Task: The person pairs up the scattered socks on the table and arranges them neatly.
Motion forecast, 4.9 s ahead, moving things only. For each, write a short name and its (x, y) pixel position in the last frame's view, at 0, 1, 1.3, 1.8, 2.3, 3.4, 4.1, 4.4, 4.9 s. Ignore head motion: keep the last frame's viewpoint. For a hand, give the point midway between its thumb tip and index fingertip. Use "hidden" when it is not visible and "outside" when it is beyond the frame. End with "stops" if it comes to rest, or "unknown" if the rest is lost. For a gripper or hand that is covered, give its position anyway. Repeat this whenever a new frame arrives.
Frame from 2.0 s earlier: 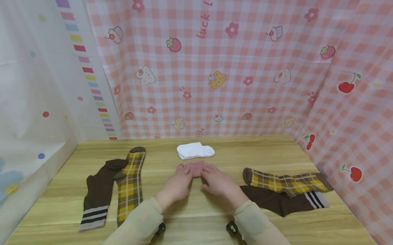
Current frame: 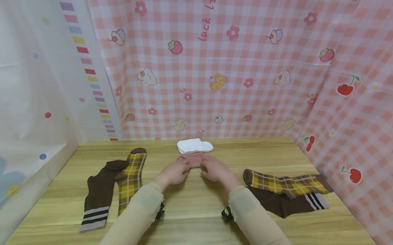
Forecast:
left hand: (190, 166) (188, 164) (189, 166) (188, 168) (185, 168) (206, 169) (217, 174) (223, 179) (230, 185)
right hand: (199, 166) (205, 164) (208, 164) (211, 166) (214, 167) (238, 165) (259, 168) (267, 172) (283, 177)

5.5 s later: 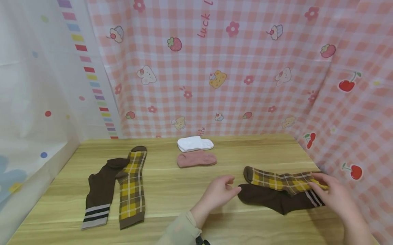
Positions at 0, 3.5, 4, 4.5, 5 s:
brown sock with striped cuff: (283, 201) (281, 200) (279, 193) (273, 186) (266, 184)
left hand: (235, 180) (237, 184) (231, 177) (224, 172) (217, 169)
right hand: (303, 177) (319, 185) (324, 179) (320, 173) (310, 173)

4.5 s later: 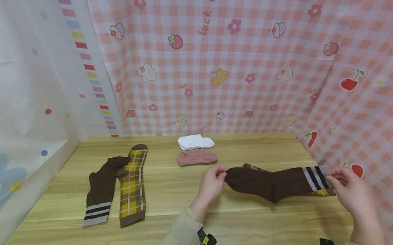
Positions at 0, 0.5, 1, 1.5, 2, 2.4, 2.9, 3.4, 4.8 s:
brown sock with striped cuff: (275, 185) (267, 184) (257, 183) (246, 181) (230, 181) (218, 183) (209, 182) (203, 183) (198, 180)
left hand: (225, 171) (218, 168) (210, 167) (200, 167) (187, 166) (178, 167) (171, 166) (167, 166) (161, 166)
right hand: (322, 172) (311, 172) (301, 170) (288, 167) (270, 167) (256, 167) (245, 166) (238, 166) (233, 165)

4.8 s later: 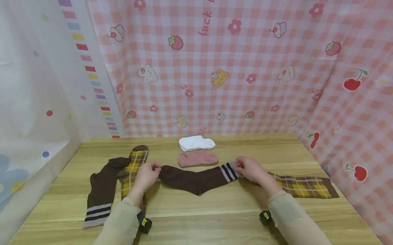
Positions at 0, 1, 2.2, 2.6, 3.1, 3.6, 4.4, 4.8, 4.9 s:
left hand: (162, 167) (161, 166) (164, 163) (161, 162) (153, 160) (145, 160) (131, 159) (126, 160) (125, 161)
right hand: (234, 166) (233, 166) (231, 163) (224, 163) (209, 165) (196, 169) (179, 176) (172, 180) (170, 181)

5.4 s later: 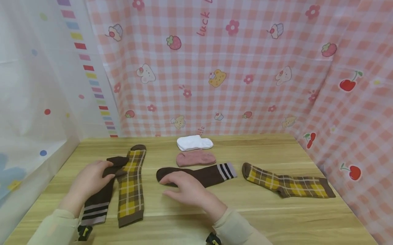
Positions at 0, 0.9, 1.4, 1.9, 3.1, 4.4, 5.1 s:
brown sock with striped cuff: (105, 191) (105, 191) (105, 191) (108, 183) (116, 184) (116, 175) (134, 182)
left hand: (117, 168) (111, 188) (108, 197) (108, 200) (120, 175) (145, 178) (134, 175)
right hand: (163, 185) (155, 183) (153, 182) (151, 181) (151, 177) (157, 175) (156, 174)

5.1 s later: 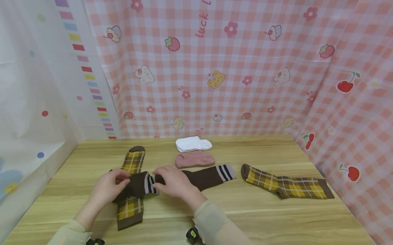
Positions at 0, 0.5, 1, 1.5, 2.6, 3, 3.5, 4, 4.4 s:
brown sock with striped cuff: (131, 186) (123, 187) (121, 187) (122, 187) (122, 189) (122, 189) (124, 188) (135, 186) (145, 181)
left hand: (132, 176) (117, 172) (109, 170) (113, 172) (107, 175) (100, 171) (96, 168) (106, 164) (117, 161)
right hand: (155, 176) (156, 175) (154, 173) (151, 174) (147, 183) (147, 183) (150, 180) (159, 176) (169, 171)

